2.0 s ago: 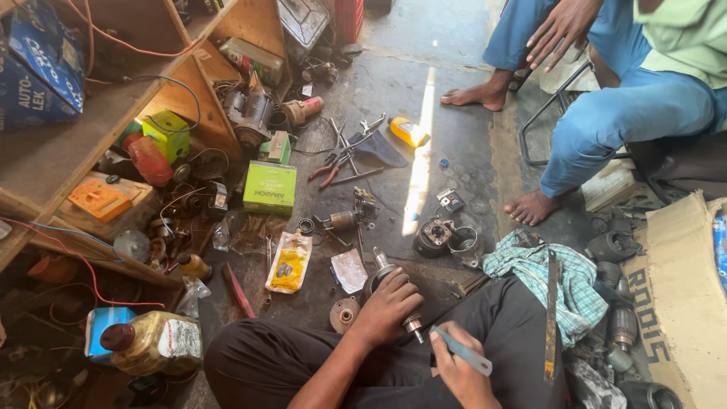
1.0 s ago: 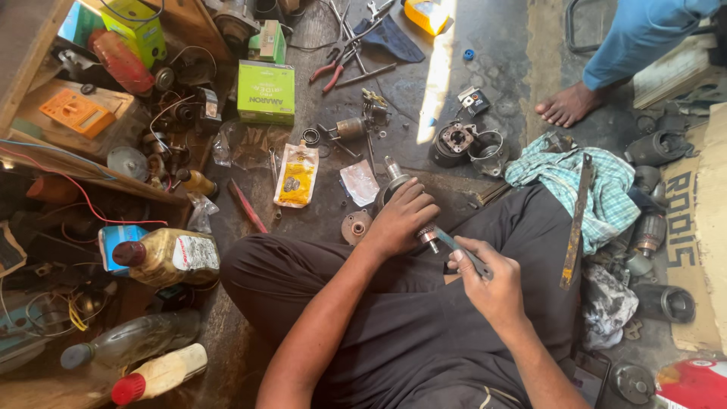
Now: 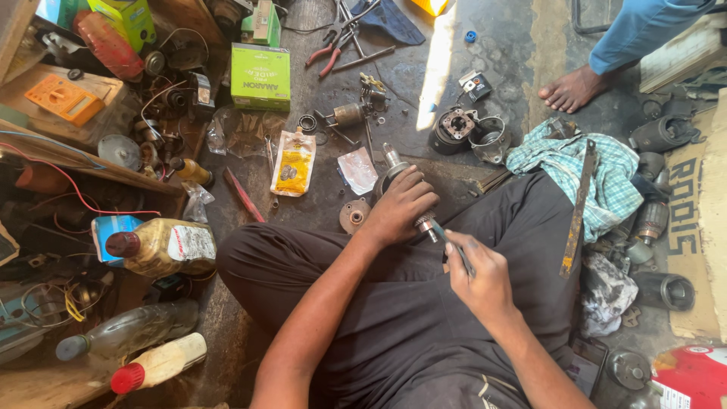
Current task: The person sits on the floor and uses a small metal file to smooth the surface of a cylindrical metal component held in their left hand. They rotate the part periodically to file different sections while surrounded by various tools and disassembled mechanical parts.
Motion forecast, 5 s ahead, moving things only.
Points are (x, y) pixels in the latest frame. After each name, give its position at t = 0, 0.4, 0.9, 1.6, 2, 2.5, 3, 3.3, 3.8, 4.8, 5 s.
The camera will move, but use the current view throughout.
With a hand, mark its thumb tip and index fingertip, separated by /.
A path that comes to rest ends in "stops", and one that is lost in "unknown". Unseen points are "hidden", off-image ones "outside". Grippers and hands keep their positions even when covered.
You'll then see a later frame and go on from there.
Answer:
short blue-grey metal file blade: (453, 248) (457, 250) (451, 251) (457, 248) (457, 244) (453, 245) (458, 237) (469, 234) (463, 235) (476, 242) (459, 244)
right hand: (449, 246)/(448, 233) (451, 244)/(450, 232) (449, 249)/(449, 237) (452, 242)/(450, 229) (451, 242)/(448, 232) (450, 245)/(447, 231) (450, 233)/(447, 226) (446, 226)/(450, 216) (445, 228)/(449, 225) (453, 233)/(458, 221) (439, 235)/(440, 225)

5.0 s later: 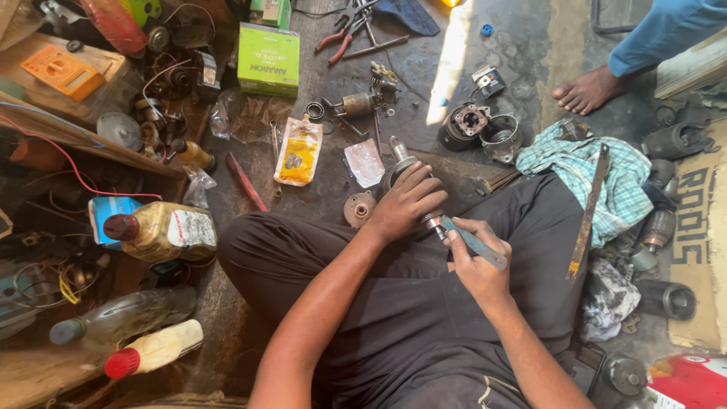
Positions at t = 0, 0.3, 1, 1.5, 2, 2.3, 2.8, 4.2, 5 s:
short blue-grey metal file blade: (473, 242) (473, 241) (466, 248) (463, 249) (459, 255) (481, 244) (466, 249) (462, 252) (475, 242)
right hand: (452, 231)/(455, 221) (452, 228)/(454, 219) (449, 231)/(450, 222) (450, 233)/(452, 225) (446, 246)/(446, 239) (461, 235)/(470, 222) (448, 231)/(450, 223) (448, 232)/(445, 224) (456, 235)/(459, 224)

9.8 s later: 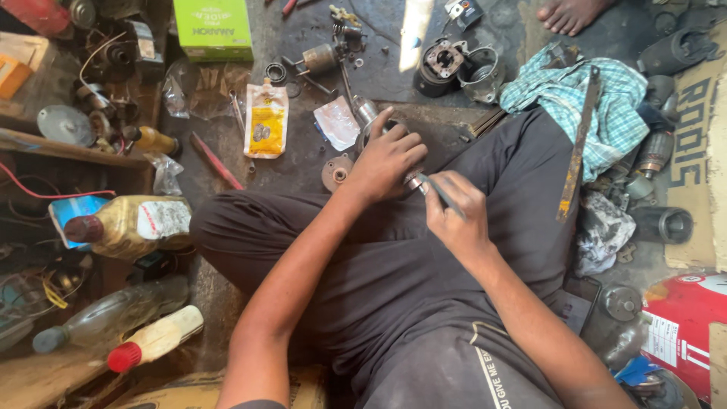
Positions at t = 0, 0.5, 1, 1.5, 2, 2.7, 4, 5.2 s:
short blue-grey metal file blade: (443, 197) (443, 208) (440, 205) (477, 206) (444, 200) (438, 210) (438, 207) (445, 201)
right hand: (430, 186)/(429, 183) (428, 185)/(427, 182) (426, 186)/(426, 184) (453, 196)/(453, 193) (422, 188)/(425, 183) (420, 187)/(420, 180) (424, 188)/(423, 181) (428, 190)/(433, 173)

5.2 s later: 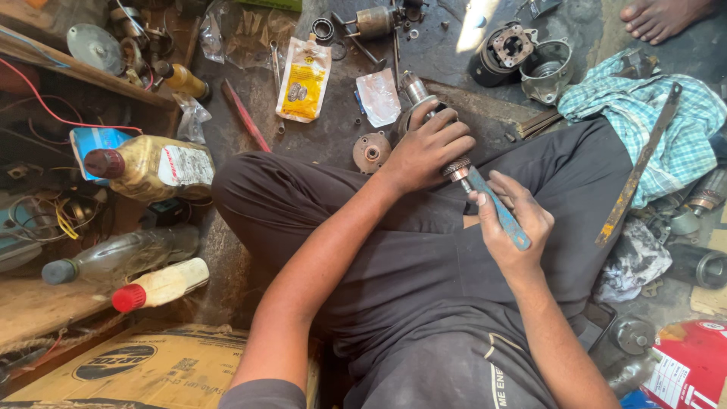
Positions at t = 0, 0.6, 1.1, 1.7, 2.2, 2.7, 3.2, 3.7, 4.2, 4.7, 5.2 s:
short blue-grey metal file blade: (499, 208) (492, 209) (505, 199) (481, 197) (481, 207) (479, 205) (481, 207) (479, 206) (479, 198) (481, 206) (481, 206)
right hand: (482, 191)/(492, 175) (472, 196)/(485, 181) (512, 224)/(499, 196) (485, 211)/(479, 180) (480, 214)/(474, 182) (481, 210)/(473, 180) (480, 207)/(474, 177) stops

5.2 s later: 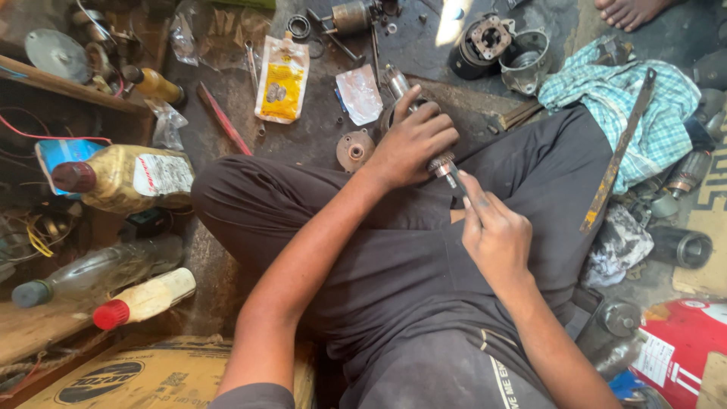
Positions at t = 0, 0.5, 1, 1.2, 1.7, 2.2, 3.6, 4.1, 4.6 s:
short blue-grey metal file blade: (467, 197) (467, 193) (494, 189) (484, 191) (469, 186) (462, 191) (486, 177) (479, 199) (489, 190)
left hand: (445, 154)/(453, 138) (440, 158)/(450, 141) (441, 159)/(452, 133) (446, 159)/(453, 130) (447, 164)/(464, 118) (446, 157)/(452, 138) stops
right hand: (469, 197)/(463, 167) (469, 200)/(462, 168) (492, 198)/(495, 176) (482, 192)/(490, 167) (472, 190)/(467, 170) (468, 197)/(458, 184) (453, 163)/(457, 152) (454, 179)/(457, 172) (461, 174)/(467, 164)

